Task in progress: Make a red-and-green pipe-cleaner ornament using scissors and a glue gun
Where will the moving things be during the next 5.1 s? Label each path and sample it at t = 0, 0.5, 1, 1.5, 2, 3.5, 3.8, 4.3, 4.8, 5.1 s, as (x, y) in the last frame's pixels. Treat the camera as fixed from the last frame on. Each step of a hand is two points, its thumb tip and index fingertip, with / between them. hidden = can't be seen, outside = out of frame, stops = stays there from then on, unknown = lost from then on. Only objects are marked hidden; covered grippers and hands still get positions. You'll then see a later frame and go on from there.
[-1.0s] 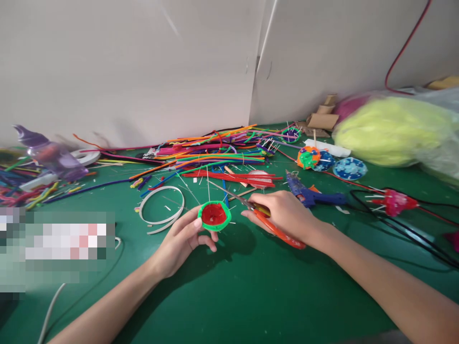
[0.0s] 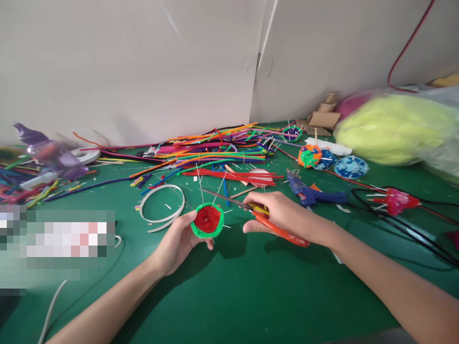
red-and-green pipe-cleaner ornament: (208, 221) (209, 223) (210, 225) (206, 222) (214, 212) (217, 226) (215, 227) (218, 231) stops
orange-and-yellow handled scissors: (260, 213) (263, 215) (263, 216) (260, 214) (260, 207) (259, 202) (259, 209) (254, 215) (258, 221) (255, 219)
left hand: (200, 211)/(215, 224) (202, 212)/(217, 227) (204, 214)/(218, 231) (198, 212)/(212, 224) (186, 204)/(212, 205) (220, 220)/(222, 218) (217, 219)/(218, 216) (218, 222)/(221, 220) (220, 224)/(223, 229) (217, 224)/(221, 225)
right hand: (240, 230)/(248, 215) (241, 219)/(252, 219) (244, 215)/(255, 220) (240, 219)/(253, 216) (240, 217)/(251, 211) (239, 222)/(247, 198) (245, 232)/(248, 210) (238, 234)/(246, 218) (239, 224)/(254, 222) (238, 225)/(254, 221)

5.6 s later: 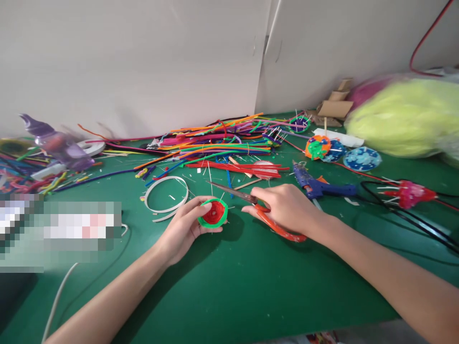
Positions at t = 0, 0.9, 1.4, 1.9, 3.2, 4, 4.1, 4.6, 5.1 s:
left hand: (214, 204)/(219, 202) (215, 205)/(219, 211) (217, 207)/(223, 212) (219, 208)/(225, 214) (217, 210)/(219, 219) stops
right hand: (244, 207)/(256, 206) (253, 238)/(249, 199) (247, 228)/(251, 208) (253, 234)/(246, 199) (245, 208)/(253, 205) (247, 229)/(252, 208) (247, 230)/(251, 207) (245, 234)/(247, 206) (241, 227)/(247, 210)

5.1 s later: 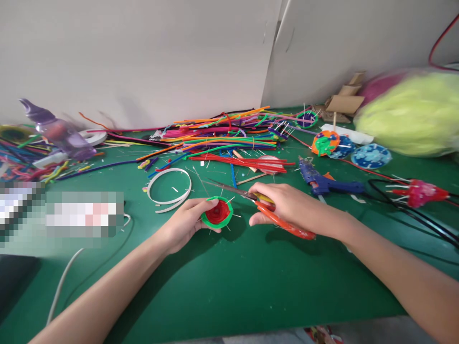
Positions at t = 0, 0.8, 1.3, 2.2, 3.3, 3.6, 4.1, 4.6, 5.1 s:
orange-and-yellow handled scissors: (262, 202) (265, 199) (264, 200) (262, 202) (265, 204) (267, 204) (264, 200) (272, 170) (248, 185)
right hand: (246, 219)/(251, 203) (253, 224)/(253, 199) (251, 224)/(252, 200) (248, 218)/(255, 205) (248, 213)/(258, 208) (250, 215)/(262, 209) (252, 202)/(261, 206) (259, 168)/(256, 175) (228, 209)/(234, 188)

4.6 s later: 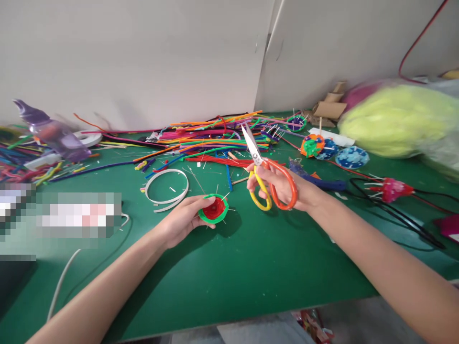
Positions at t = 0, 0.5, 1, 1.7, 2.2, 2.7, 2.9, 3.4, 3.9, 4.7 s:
orange-and-yellow handled scissors: (263, 170) (242, 183) (247, 181) (276, 190) (259, 196) (257, 198) (256, 196) (259, 194) (259, 197) (257, 197)
left hand: (217, 199)/(222, 207) (219, 204)/(224, 212) (221, 202)/(226, 205) (210, 201)/(216, 208) (212, 202)/(219, 214) (213, 205)/(220, 213) (213, 204)/(219, 213) (213, 206)/(218, 215) (214, 207)/(218, 218) (212, 205)/(216, 213)
right hand: (252, 168)/(249, 175) (224, 205)/(230, 187) (226, 196)/(234, 184) (259, 207)/(263, 193) (241, 208)/(245, 198) (240, 207)/(248, 202) (242, 204)/(251, 198) (259, 200)/(257, 196) (268, 202)/(264, 202) (245, 209)/(246, 198)

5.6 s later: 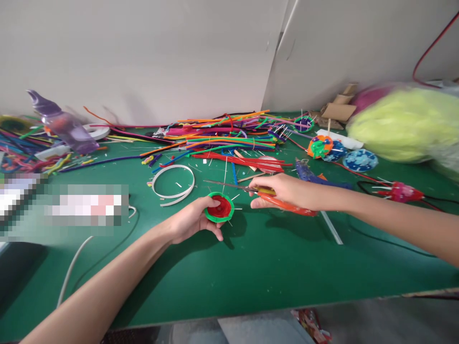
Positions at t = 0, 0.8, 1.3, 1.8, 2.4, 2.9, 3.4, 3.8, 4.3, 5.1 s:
red-and-green pipe-cleaner ornament: (219, 207) (223, 211) (221, 206) (237, 188) (252, 200) (248, 204) (240, 205) (240, 205) (244, 210) (243, 212)
orange-and-yellow handled scissors: (265, 194) (266, 199) (252, 184) (263, 193) stops
left hand: (221, 203)/(225, 215) (225, 207)/(229, 217) (227, 200)/(232, 206) (244, 186)/(241, 182) (252, 193)/(259, 189) (249, 194)/(251, 194) (245, 193)/(243, 198) (244, 194)/(241, 204) (245, 199)/(240, 212) (246, 201)/(239, 213)
right hand: (250, 205)/(251, 197) (252, 205)/(265, 201) (248, 189)/(252, 178) (258, 175)/(254, 181) (257, 184)/(256, 187) (249, 189)/(251, 190) (244, 191)/(246, 195) (246, 190)/(247, 198) (249, 195)/(251, 200) (248, 200)/(250, 210)

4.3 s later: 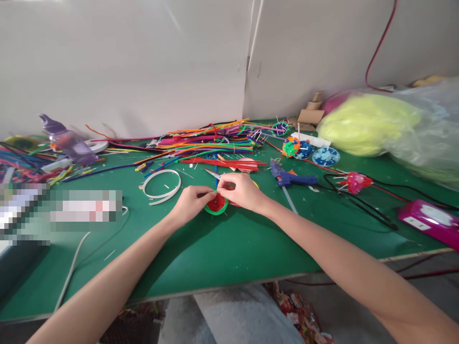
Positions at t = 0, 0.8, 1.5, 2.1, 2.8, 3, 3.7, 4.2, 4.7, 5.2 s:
left hand: (217, 194)/(214, 205) (218, 195)/(214, 206) (215, 194)/(217, 199) (216, 192)/(215, 203) (217, 194)/(217, 202) (217, 193)/(218, 198) (214, 191)/(218, 190) (215, 193)/(220, 189) (210, 192)/(217, 192) (209, 192)/(216, 192)
right hand: (221, 190)/(222, 194) (220, 194)/(222, 202) (215, 193)/(219, 194) (211, 199)/(221, 195) (217, 196)/(222, 197) (218, 189)/(220, 191) (219, 193)/(225, 195) stops

